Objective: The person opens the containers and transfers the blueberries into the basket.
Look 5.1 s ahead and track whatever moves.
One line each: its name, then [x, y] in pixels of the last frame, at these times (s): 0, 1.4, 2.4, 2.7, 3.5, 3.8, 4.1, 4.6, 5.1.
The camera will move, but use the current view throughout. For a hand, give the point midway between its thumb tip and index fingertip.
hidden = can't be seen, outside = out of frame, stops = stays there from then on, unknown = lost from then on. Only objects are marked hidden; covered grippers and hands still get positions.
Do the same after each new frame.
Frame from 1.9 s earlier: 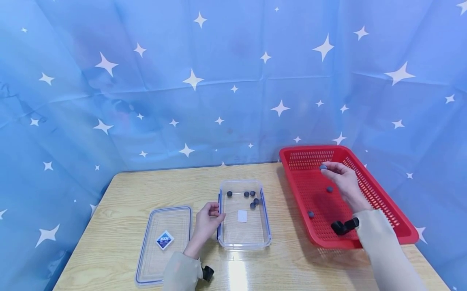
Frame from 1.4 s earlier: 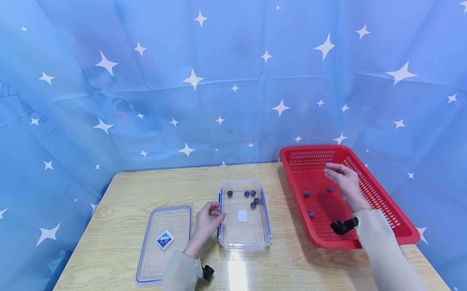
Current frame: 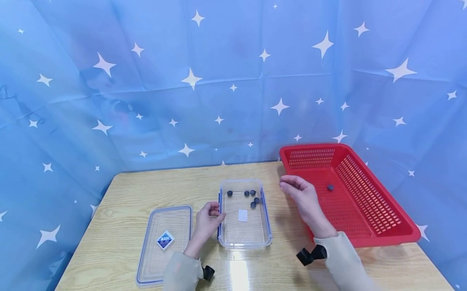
dark blueberry: [253, 205] hidden [247, 206] [245, 205] [242, 207] [243, 205] [242, 205] [236, 209] [228, 209]
right hand: [287, 181] [251, 201] [251, 204] [248, 205] [248, 207] [246, 202] [245, 204] [238, 209] [232, 209]

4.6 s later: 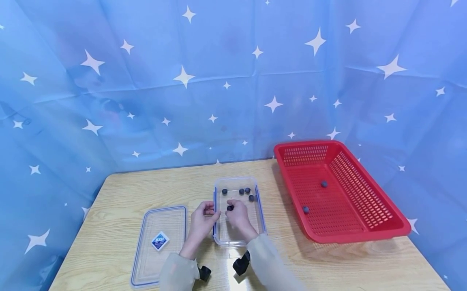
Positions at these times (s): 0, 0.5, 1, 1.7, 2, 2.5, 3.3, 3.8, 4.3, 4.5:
dark blueberry: [231, 208] [223, 208] [222, 210] [225, 208] [227, 207] [229, 206] [263, 183] [292, 177] [314, 172] [320, 169]
right hand: [233, 207] [227, 208] [226, 209] [227, 215] [226, 213] [234, 206] [269, 181] [297, 174] [320, 169] [327, 167]

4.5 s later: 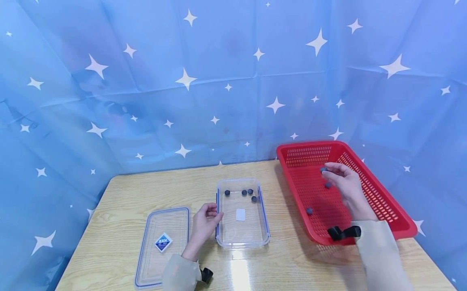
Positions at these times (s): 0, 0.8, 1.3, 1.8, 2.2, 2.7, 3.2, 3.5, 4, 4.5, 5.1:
right hand: [330, 168] [336, 167] [315, 167] [293, 167] [274, 174] [256, 185] [242, 186] [237, 182] [236, 186] [235, 190] [231, 194]

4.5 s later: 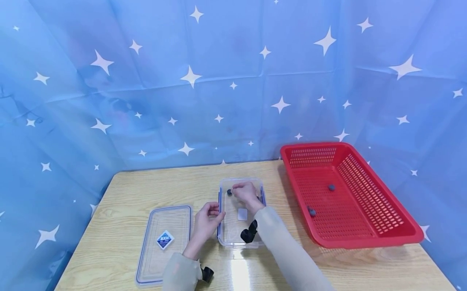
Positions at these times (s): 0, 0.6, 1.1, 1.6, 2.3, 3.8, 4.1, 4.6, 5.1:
dark blueberry: [229, 192] [227, 194] [226, 198] [226, 196] [243, 173] [327, 162] [327, 170] [327, 170] hidden
right hand: [238, 190] [233, 194] [232, 198] [232, 198] [250, 173] [334, 162] [339, 166] [336, 166] [318, 164]

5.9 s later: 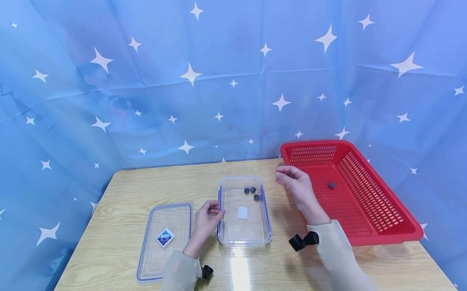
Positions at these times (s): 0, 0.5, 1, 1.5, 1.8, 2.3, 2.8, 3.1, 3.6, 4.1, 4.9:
dark blueberry: [247, 191] [247, 191] [247, 191] [246, 190] [244, 190] [233, 191] [227, 191] [226, 191] [225, 194] [225, 198] [235, 183]
right hand: [282, 172] [261, 181] [254, 184] [250, 189] [249, 191] [238, 193] [233, 192] [233, 193] [232, 196] [230, 201] [239, 184]

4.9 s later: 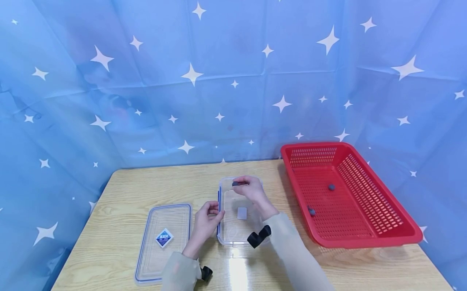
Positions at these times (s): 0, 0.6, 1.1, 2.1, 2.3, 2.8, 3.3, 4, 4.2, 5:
dark blueberry: [235, 184] [259, 172] [284, 167] [323, 167] [327, 168] hidden hidden hidden hidden hidden
right hand: [239, 185] [263, 172] [289, 166] [327, 167] [330, 168] [334, 168] [328, 169] [310, 168] [298, 171] [272, 185]

